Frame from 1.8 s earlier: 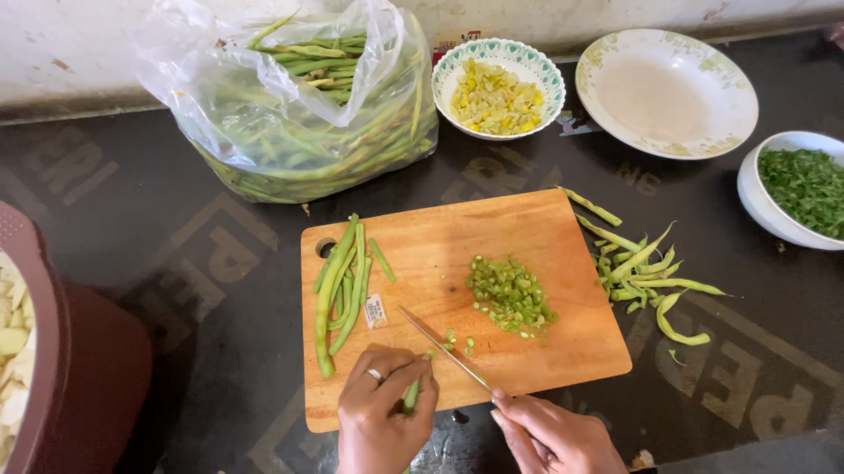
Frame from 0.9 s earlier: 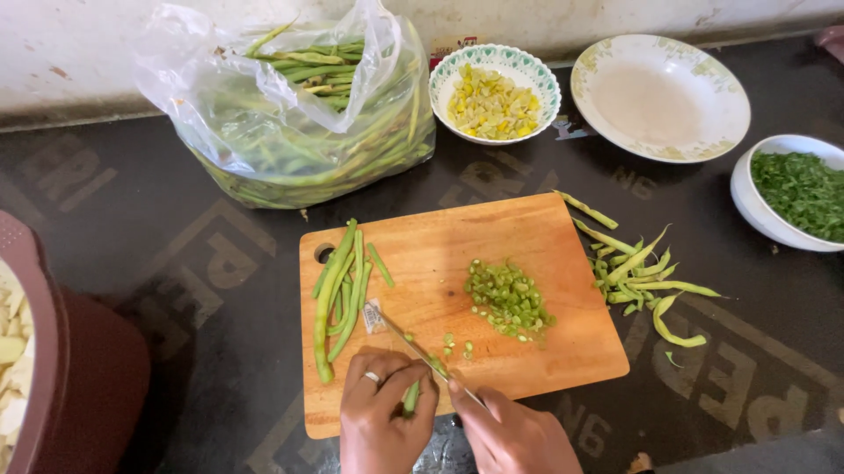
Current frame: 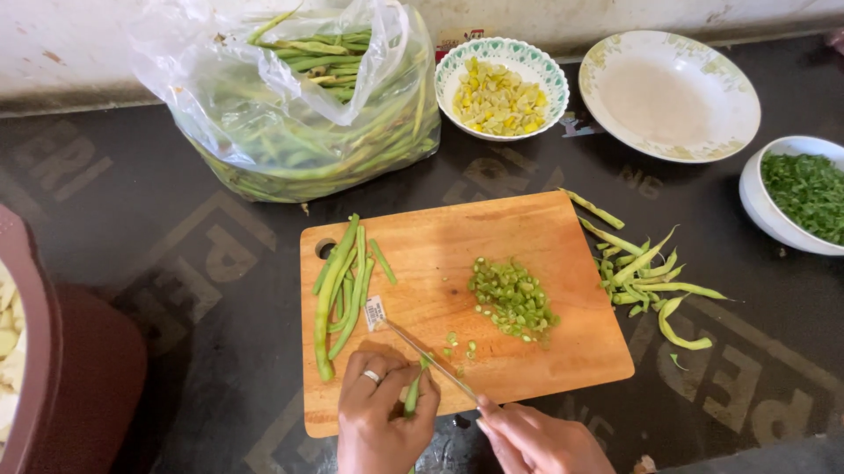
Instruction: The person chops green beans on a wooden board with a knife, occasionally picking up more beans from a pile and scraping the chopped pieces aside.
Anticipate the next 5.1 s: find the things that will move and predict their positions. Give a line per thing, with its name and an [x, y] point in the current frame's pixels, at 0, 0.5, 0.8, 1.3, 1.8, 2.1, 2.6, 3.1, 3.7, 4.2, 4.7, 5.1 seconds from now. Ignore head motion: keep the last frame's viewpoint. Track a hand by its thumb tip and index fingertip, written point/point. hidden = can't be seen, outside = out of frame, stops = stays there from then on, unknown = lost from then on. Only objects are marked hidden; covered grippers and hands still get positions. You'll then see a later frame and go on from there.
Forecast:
kitchen knife: [452, 378] [440, 378] [468, 388] [458, 387] [428, 372] [459, 393] [504, 370] [520, 361] [512, 352] [506, 351] [500, 349] [499, 390]
small bunch of green beans: [413, 394] [410, 397] [412, 395] [413, 396] [413, 396] [413, 399] [416, 398] [435, 381] [456, 389] [458, 392] [404, 391] [419, 392]
left hand: [420, 375]/[417, 366] [420, 376]/[417, 369] [419, 375]/[416, 368] [420, 378]/[419, 365] [421, 378]/[417, 376] [422, 377]/[414, 378] [429, 375]/[422, 371] [436, 370]/[436, 361] [465, 383]/[459, 377] [470, 385]/[466, 379] [407, 390]/[400, 389] [424, 367]/[416, 363]
right hand: [485, 427]/[485, 405] [477, 432]/[465, 399] [517, 447]/[511, 416] [494, 437]/[499, 421] [467, 426]/[452, 389] [508, 447]/[502, 423] [533, 420]/[534, 403] [542, 409]/[538, 374] [549, 402]/[517, 352] [533, 406]/[485, 340] [522, 394]/[520, 358] [527, 433]/[514, 392]

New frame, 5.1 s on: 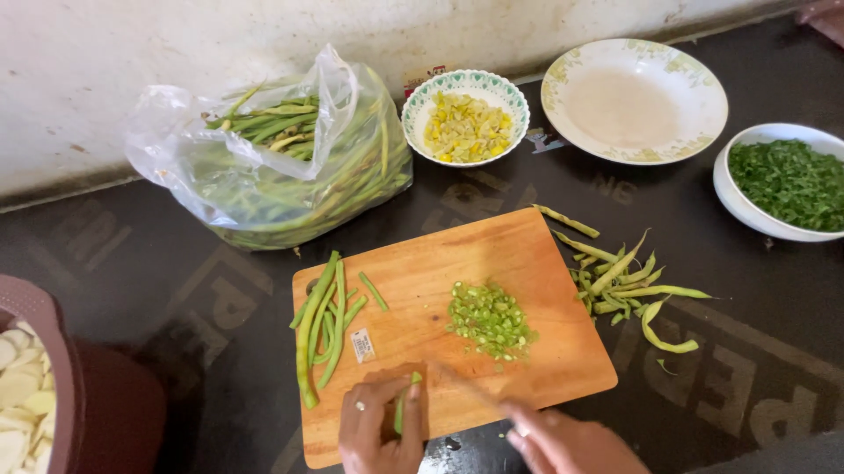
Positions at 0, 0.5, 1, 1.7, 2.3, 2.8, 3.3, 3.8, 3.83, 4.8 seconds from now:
kitchen knife: [491, 402] [483, 400] [468, 399] [437, 388] [468, 403] [459, 402] [432, 381] [467, 404] [466, 404] [434, 387]
left hand: [405, 384]/[397, 381] [427, 392]/[421, 384] [423, 388]/[417, 380] [421, 394]/[419, 384] [415, 387]/[412, 383] [418, 391]/[413, 389] [418, 391]/[412, 382] [408, 387]/[404, 379] [409, 389]/[404, 380] [413, 394]/[410, 384]
right hand: [519, 442]/[506, 402] [514, 427]/[508, 388] [508, 443]/[497, 414] [481, 438]/[456, 406] [525, 461]/[499, 435] [507, 461]/[489, 434] [461, 422]/[449, 400] [525, 455]/[505, 436] [523, 457]/[502, 433] [471, 437]/[452, 404]

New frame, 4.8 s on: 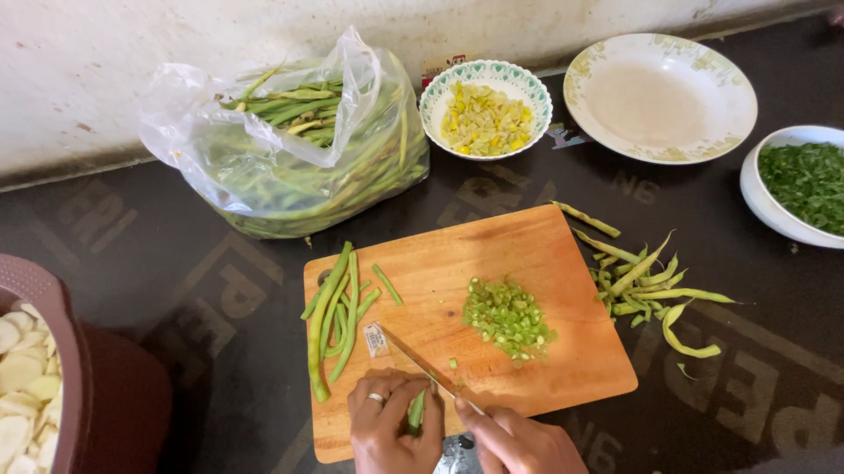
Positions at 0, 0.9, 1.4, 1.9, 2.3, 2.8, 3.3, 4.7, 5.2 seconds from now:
kitchen knife: [448, 386] [466, 399] [443, 391] [477, 407] [456, 392] [474, 403] [470, 394] [453, 391] [433, 387]
right hand: [485, 437]/[467, 404] [511, 460]/[497, 437] [489, 441]/[461, 403] [532, 469]/[512, 436] [492, 440]/[472, 408] [515, 451]/[508, 431] [510, 445]/[500, 418] [485, 439]/[480, 417] [477, 442]/[451, 404]

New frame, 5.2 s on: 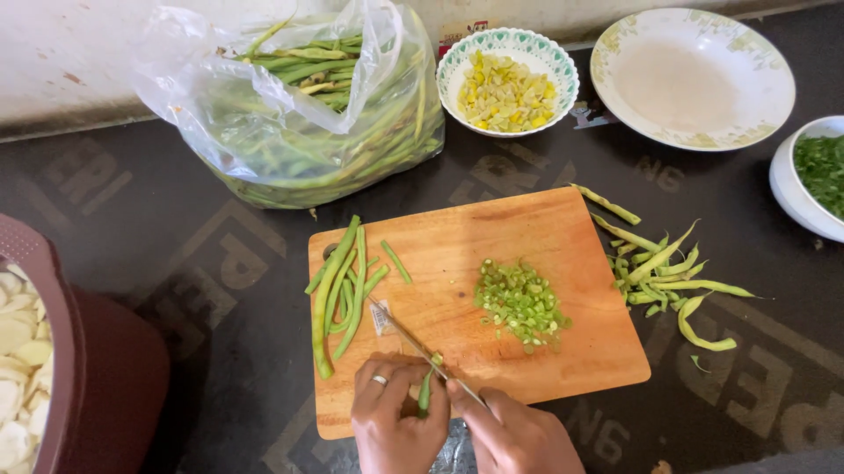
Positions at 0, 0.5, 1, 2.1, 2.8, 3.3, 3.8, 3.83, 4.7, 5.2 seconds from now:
kitchen knife: [440, 367] [472, 372] [462, 375] [467, 358] [459, 371] [449, 366] [472, 386] [472, 387] [461, 382] [462, 377]
right hand: [484, 424]/[459, 385] [505, 424]/[498, 402] [492, 422]/[487, 396] [494, 410]/[480, 378] [492, 422]/[483, 398] [478, 422]/[461, 381] [518, 448]/[499, 416] [519, 449]/[499, 417] [500, 432]/[490, 404] [499, 425]/[493, 410]

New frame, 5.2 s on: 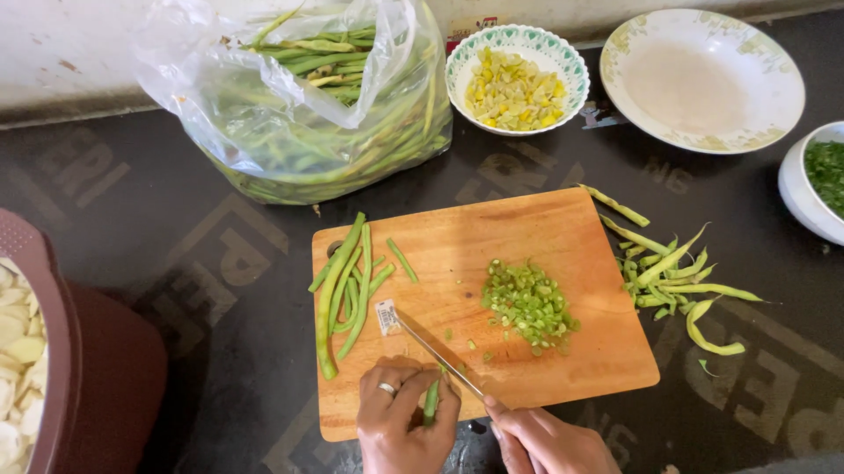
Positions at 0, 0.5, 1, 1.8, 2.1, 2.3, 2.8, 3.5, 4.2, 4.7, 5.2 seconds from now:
kitchen knife: [464, 378] [458, 383] [446, 374] [466, 385] [469, 381] [451, 370] [448, 374] [462, 385] [444, 375] [457, 383] [451, 378]
right hand: [502, 426]/[496, 410] [499, 444]/[478, 405] [497, 437]/[475, 398] [510, 436]/[498, 414] [499, 428]/[494, 406] [483, 414]/[478, 400] [494, 432]/[473, 398] [499, 434]/[492, 413] [483, 426]/[466, 397] [492, 427]/[488, 414] [485, 425]/[471, 397]

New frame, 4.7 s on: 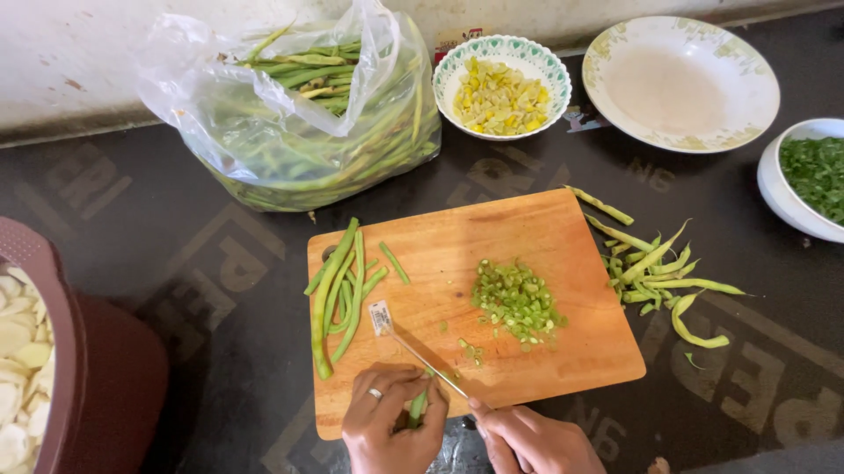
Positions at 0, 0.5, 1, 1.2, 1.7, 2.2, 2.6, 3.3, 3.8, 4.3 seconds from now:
kitchen knife: [450, 382] [443, 376] [441, 378] [447, 380] [434, 373] [431, 375] [463, 381] [452, 382] [440, 370] [460, 366]
left hand: [432, 382]/[423, 385] [432, 384]/[427, 384] [431, 385]/[422, 384] [429, 385]/[418, 386] [430, 385]/[421, 384] [425, 388]/[420, 382] [422, 377]/[416, 367] stops
right hand: [484, 424]/[479, 411] [477, 422]/[463, 395] [483, 429]/[467, 399] [480, 427]/[472, 405] [470, 423]/[455, 395] [477, 438]/[454, 396] [508, 450]/[481, 400] [488, 433]/[482, 408] [473, 415]/[457, 388] [496, 420]/[485, 396]

